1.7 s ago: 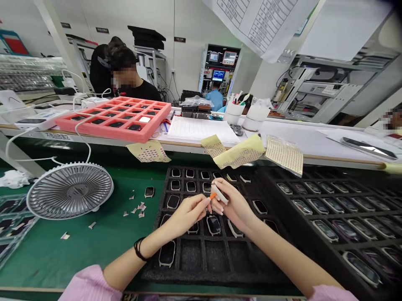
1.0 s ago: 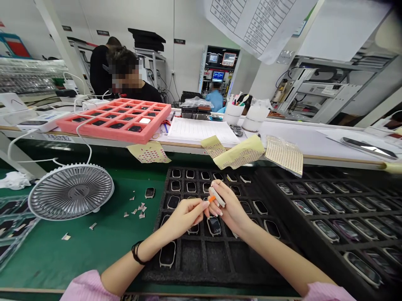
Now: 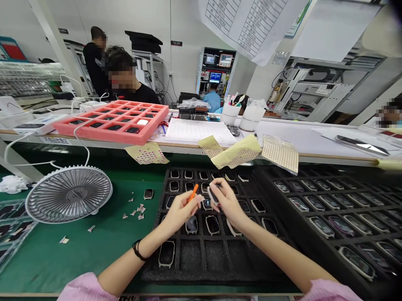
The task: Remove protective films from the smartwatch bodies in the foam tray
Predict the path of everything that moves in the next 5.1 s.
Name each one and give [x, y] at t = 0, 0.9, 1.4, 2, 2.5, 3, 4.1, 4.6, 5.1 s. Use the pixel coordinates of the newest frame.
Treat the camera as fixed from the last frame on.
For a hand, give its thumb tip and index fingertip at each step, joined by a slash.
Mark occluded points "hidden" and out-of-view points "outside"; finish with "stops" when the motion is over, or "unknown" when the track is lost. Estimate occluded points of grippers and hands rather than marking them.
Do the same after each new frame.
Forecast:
orange pry tool: [193, 193] [133, 205] [167, 196] [208, 201] [208, 201] [206, 201] [146, 205] hidden hidden
silver smartwatch body: [213, 195] hidden hidden [248, 191] stops
silver smartwatch body: [234, 190] [234, 190] [232, 188] [212, 198] [213, 196] [213, 196] [234, 183] hidden hidden
left hand: [201, 194]/[196, 206] [135, 206]/[134, 211] [165, 203]/[168, 208] [203, 206]/[202, 221] [203, 205]/[204, 221] [202, 205]/[203, 219] [148, 208]/[139, 218] unknown
right hand: [213, 183]/[213, 185] [233, 186]/[235, 186] [229, 186]/[231, 185] [210, 184]/[211, 188] [210, 183]/[211, 192] [211, 183]/[211, 191] [232, 177]/[232, 178] [225, 184]/[226, 185] [214, 187]/[222, 185]

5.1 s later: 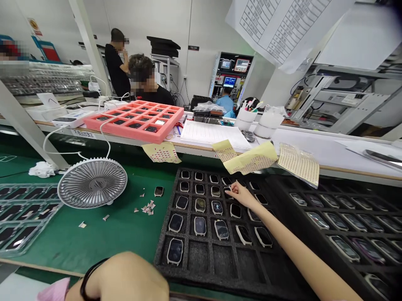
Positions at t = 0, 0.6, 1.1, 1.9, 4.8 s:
silver smartwatch body: [229, 191] [220, 193] [220, 195] [220, 197] hidden
left hand: outside [208, 203]/[209, 216] [208, 203]/[209, 217] [210, 206]/[211, 218] [122, 213]/[130, 217]
right hand: [225, 190]/[233, 190] [217, 182]/[217, 188] [217, 182]/[218, 190] [214, 184]/[219, 198] [212, 194]/[214, 191]

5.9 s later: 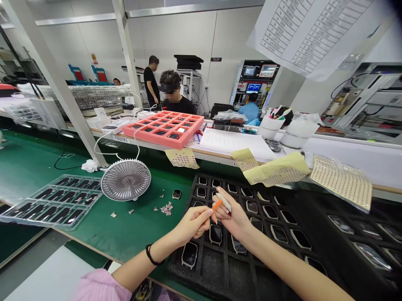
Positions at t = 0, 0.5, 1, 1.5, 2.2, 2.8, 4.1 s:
orange pry tool: [216, 207] [208, 197] [174, 198] [177, 199] [206, 199] [208, 199] [183, 192]
silver smartwatch body: [224, 202] [219, 205] [236, 198] stops
silver smartwatch body: [217, 197] [217, 197] [217, 197] [216, 195] [212, 195] [215, 197] [193, 198]
left hand: [214, 208]/[215, 221] [215, 202]/[209, 211] [176, 199]/[170, 209] [180, 199]/[177, 205] [204, 201]/[204, 213] [208, 201]/[208, 212] [188, 194]/[182, 205]
right hand: [218, 189]/[223, 201] [215, 194]/[215, 199] [235, 191]/[235, 193] [215, 195]/[214, 193] [209, 186]/[209, 190] [209, 184]/[215, 199] [207, 190]/[207, 189]

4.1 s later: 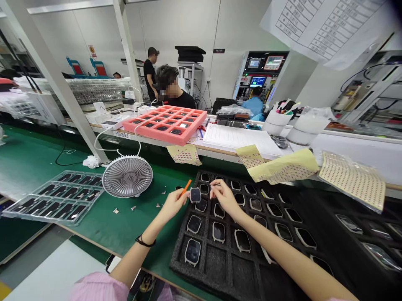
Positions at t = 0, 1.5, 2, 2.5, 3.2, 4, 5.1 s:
orange pry tool: [185, 189] [186, 198] [197, 192] [197, 191] [195, 192] [173, 199] [193, 200]
silver smartwatch body: [201, 205] [201, 205] [201, 205] [201, 205] [201, 205] [201, 205] [202, 195]
left hand: [191, 191]/[185, 202] [187, 196]/[187, 204] [198, 192]/[198, 202] [199, 191]/[197, 201] [197, 188]/[199, 198] [176, 199]/[172, 207] [193, 200]/[195, 208]
right hand: [210, 187]/[210, 186] [198, 186]/[198, 183] [201, 178]/[201, 181] [200, 178]/[202, 185] [203, 178]/[205, 183] [203, 188]/[202, 185] [200, 188]/[198, 188]

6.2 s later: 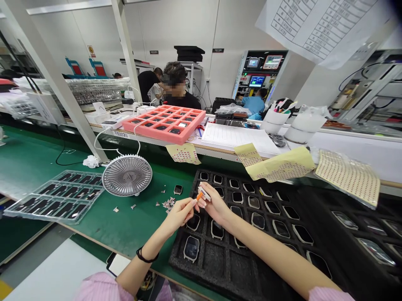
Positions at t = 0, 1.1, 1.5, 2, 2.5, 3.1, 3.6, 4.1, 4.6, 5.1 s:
orange pry tool: [198, 198] [189, 189] [174, 201] [181, 197] [204, 203] [212, 203] [213, 202] [203, 199] [174, 200] [174, 201]
silver smartwatch body: [204, 193] [202, 194] [198, 200] stops
left hand: [197, 199]/[197, 211] [194, 191]/[189, 199] [177, 203]/[171, 211] [185, 197]/[183, 203] [203, 205]/[203, 214] [213, 205]/[211, 217] [214, 205]/[214, 217] [210, 202]/[203, 211] [180, 201]/[175, 210] [179, 203]/[174, 210]
right hand: [201, 184]/[203, 190] [203, 187]/[202, 186] [198, 199]/[196, 196] [214, 209]/[217, 204] [212, 210]/[212, 200] [213, 190]/[212, 194] [213, 189]/[215, 197] [212, 196]/[210, 194] [221, 204]/[219, 202] [250, 217]/[256, 223]

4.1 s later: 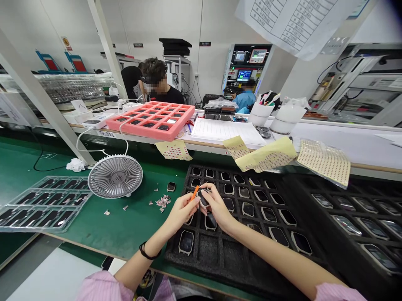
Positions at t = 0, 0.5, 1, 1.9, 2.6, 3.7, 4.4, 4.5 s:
orange pry tool: [194, 194] [167, 198] [167, 199] [177, 200] [210, 206] [213, 205] [207, 202] [193, 195]
silver smartwatch body: [248, 209] [248, 209] [248, 209] [244, 195] [215, 204] [219, 203] [217, 206] [225, 200]
left hand: [201, 196]/[195, 205] [173, 198]/[168, 208] [171, 200]/[167, 208] [183, 201]/[176, 210] [206, 207]/[208, 220] [211, 207]/[213, 221] [215, 204]/[209, 216] [199, 197]/[195, 209]
right hand: [203, 190]/[202, 188] [213, 198]/[210, 196] [241, 207]/[246, 212] [241, 193]/[241, 196] [215, 193]/[213, 199] [214, 188]/[209, 195] [215, 193]/[214, 195] [223, 189]/[223, 192]

